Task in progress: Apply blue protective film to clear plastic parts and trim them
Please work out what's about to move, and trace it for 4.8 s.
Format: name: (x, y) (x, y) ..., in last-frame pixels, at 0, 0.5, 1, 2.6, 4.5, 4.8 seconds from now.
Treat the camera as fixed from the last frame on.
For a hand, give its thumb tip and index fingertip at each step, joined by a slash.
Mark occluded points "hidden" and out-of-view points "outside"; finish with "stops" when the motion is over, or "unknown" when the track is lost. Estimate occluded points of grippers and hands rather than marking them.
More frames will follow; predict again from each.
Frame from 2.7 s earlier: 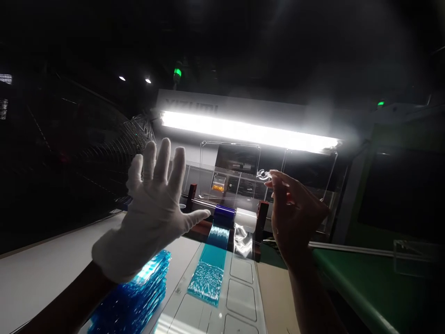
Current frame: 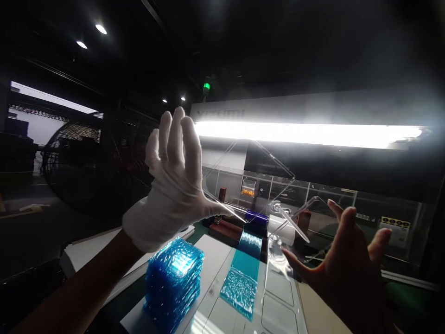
clear plastic plate: (245, 181) (261, 163) (229, 280) outside outside outside
clear plastic plate: (325, 237) (336, 226) (334, 323) outside hidden hidden
left hand: (235, 200)/(189, 119) (248, 193)/(195, 104) (242, 309)/(188, 246) outside/(249, 327) outside outside
right hand: (280, 242)/(351, 210) (291, 236)/(376, 204) (324, 333)/(350, 289) outside/(316, 333) outside outside

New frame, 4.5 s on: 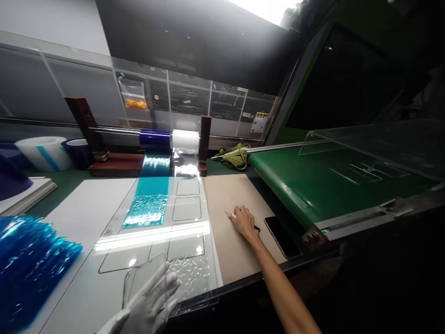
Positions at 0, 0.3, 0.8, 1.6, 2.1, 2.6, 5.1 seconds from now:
clear plastic plate: (146, 283) (143, 308) (161, 332) (181, 332) (158, 302) (145, 313) hidden
slim metal craft knife: (255, 227) (230, 236) (176, 326) outside (256, 245) (239, 245) (239, 245)
blue protective film strip: (150, 195) (150, 195) (150, 195) (150, 195) (150, 195) (150, 195) (136, 202)
left hand: (163, 304)/(155, 261) outside/(136, 267) outside/(157, 280) outside/(187, 272) (156, 324)/(158, 257) (100, 302)/(183, 274) (110, 213)/(114, 217)
right hand: (230, 215)/(233, 209) (226, 233)/(222, 238) outside outside (241, 235)/(239, 233) outside/(169, 259) (145, 220)/(154, 231)

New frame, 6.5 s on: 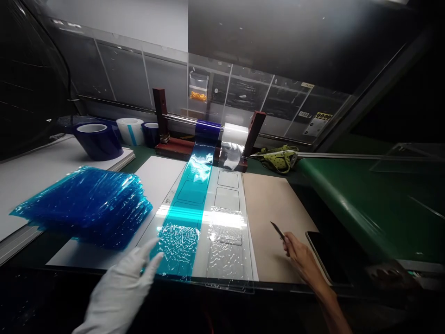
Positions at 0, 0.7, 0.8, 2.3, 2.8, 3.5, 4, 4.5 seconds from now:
slim metal craft knife: (285, 240) (238, 233) (247, 236) (290, 273) (253, 252) (206, 225) (194, 215) (211, 252)
left hand: (162, 256)/(159, 240) (211, 283)/(207, 246) (209, 307)/(205, 248) (208, 218)/(207, 219) (191, 191)/(188, 184) (161, 236)/(163, 234) (158, 237)/(155, 237) (191, 292)/(173, 238)
right hand: (284, 238)/(278, 245) (230, 232)/(230, 239) (241, 234)/(240, 242) (280, 272)/(279, 279) unknown

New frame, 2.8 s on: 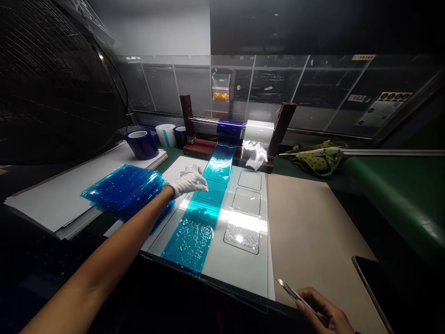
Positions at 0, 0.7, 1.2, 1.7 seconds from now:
slim metal craft knife: (267, 264) (224, 228) (218, 216) (233, 256)
left hand: (208, 189)/(205, 182) (179, 228)/(182, 226) (176, 228)/(175, 228) (200, 287)/(189, 232)

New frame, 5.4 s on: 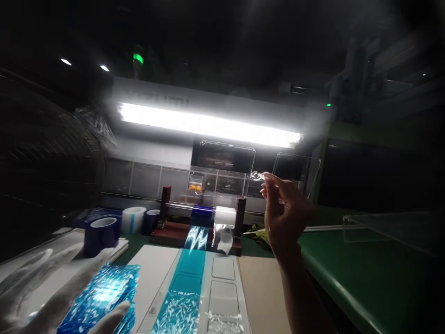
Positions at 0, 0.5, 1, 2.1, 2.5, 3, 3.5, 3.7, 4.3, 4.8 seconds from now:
clear plastic plate: (224, 170) (191, 170) (160, 157) (115, 210) (119, 212) (150, 213) (170, 242) (177, 247) outside outside
clear plastic plate: (291, 181) (271, 178) (264, 169) (222, 155) (232, 145) (253, 134) (258, 205) (252, 213) outside outside
right hand: (268, 182)/(263, 176) (242, 181)/(236, 174) (230, 160)/(223, 158) (157, 213)/(154, 198) (157, 223)/(145, 205) (183, 212)/(174, 198) (196, 251)/(190, 240) (202, 252)/(195, 243) outside/(230, 292) outside/(235, 295)

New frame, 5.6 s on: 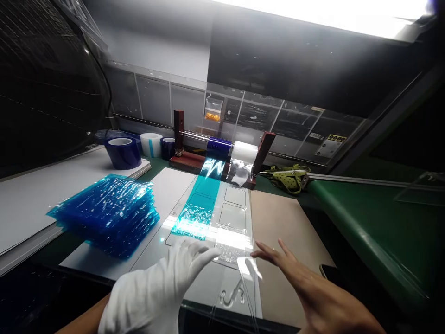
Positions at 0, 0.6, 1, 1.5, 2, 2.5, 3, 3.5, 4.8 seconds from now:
slim metal craft knife: (326, 331) (326, 331) (296, 246) outside outside outside (286, 273) (293, 282) (293, 282)
clear plastic plate: (198, 283) (219, 259) (218, 286) outside outside outside outside outside outside
clear plastic plate: (273, 292) (275, 223) (277, 227) stops
left hand: (200, 294)/(214, 241) (232, 280)/(209, 231) (227, 291)/(224, 262) outside/(217, 286) outside/(229, 300) outside/(219, 279) outside/(213, 301) outside/(124, 313) outside/(135, 299)
right hand: outside/(261, 242) (276, 232)/(280, 217) (280, 258)/(278, 267) outside outside outside/(272, 326) (276, 281)/(280, 274) outside outside/(199, 322)

